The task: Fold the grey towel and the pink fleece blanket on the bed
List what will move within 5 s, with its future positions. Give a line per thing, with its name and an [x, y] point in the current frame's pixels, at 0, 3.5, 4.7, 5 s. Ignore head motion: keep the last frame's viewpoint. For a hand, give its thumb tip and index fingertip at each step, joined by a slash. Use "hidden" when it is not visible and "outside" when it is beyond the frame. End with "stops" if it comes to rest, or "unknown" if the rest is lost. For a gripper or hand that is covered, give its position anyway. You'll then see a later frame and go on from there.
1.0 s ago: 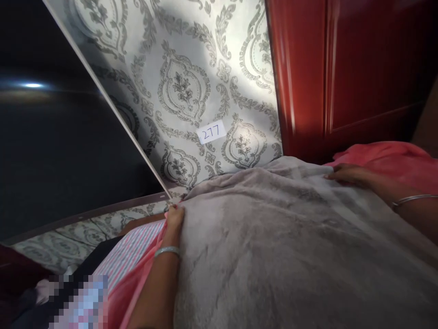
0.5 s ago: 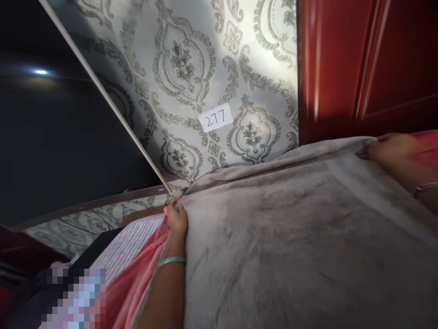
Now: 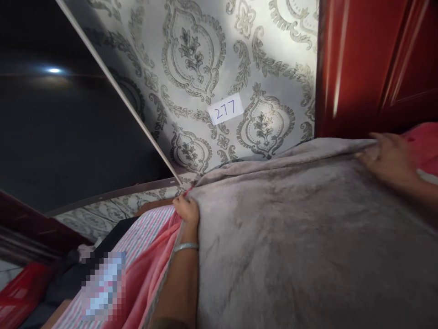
grey towel: [305, 236] outside [333, 316] [329, 302]
left hand: [188, 198]/[184, 192] outside [192, 253]/[187, 229] [221, 236]/[213, 218]

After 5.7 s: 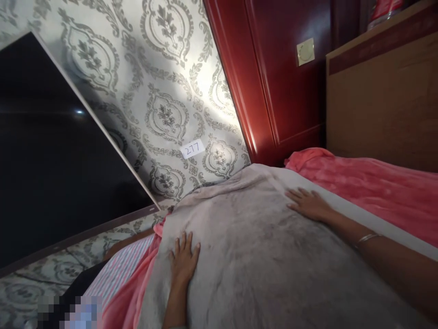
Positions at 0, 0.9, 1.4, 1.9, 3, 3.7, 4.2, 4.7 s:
grey towel: [264, 256] [276, 264] [269, 254] [265, 258] [273, 273] [272, 276] [268, 269] [268, 266]
left hand: [196, 245]/[191, 234] [188, 250]/[179, 243] [183, 254]/[180, 246] [223, 244]/[217, 228] [206, 245]/[203, 232] [218, 245]/[217, 236] [170, 260]/[168, 250] [165, 258]/[171, 247]
right hand: [287, 205]/[285, 195] [327, 191]/[329, 191] unknown

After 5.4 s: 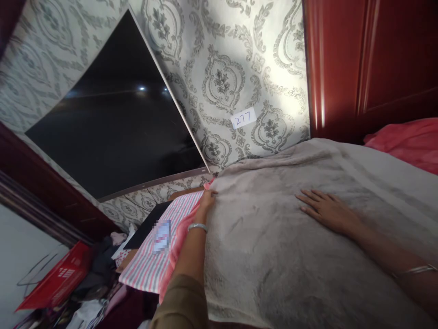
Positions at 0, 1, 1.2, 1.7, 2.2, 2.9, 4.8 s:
grey towel: [308, 233] [306, 244] [307, 240] [303, 237] [309, 238] [317, 245] [336, 209]
left hand: [213, 198]/[218, 193] [205, 189]/[209, 189] [202, 185]/[205, 186] [200, 188]/[203, 189] [229, 200]/[231, 197] [227, 191]/[228, 193] [191, 145]/[194, 143]
right hand: [299, 208]/[295, 197] [310, 196]/[302, 185] [305, 195]/[300, 181] [292, 185]/[292, 190] [293, 187]/[293, 192] [357, 184]/[349, 185] outside

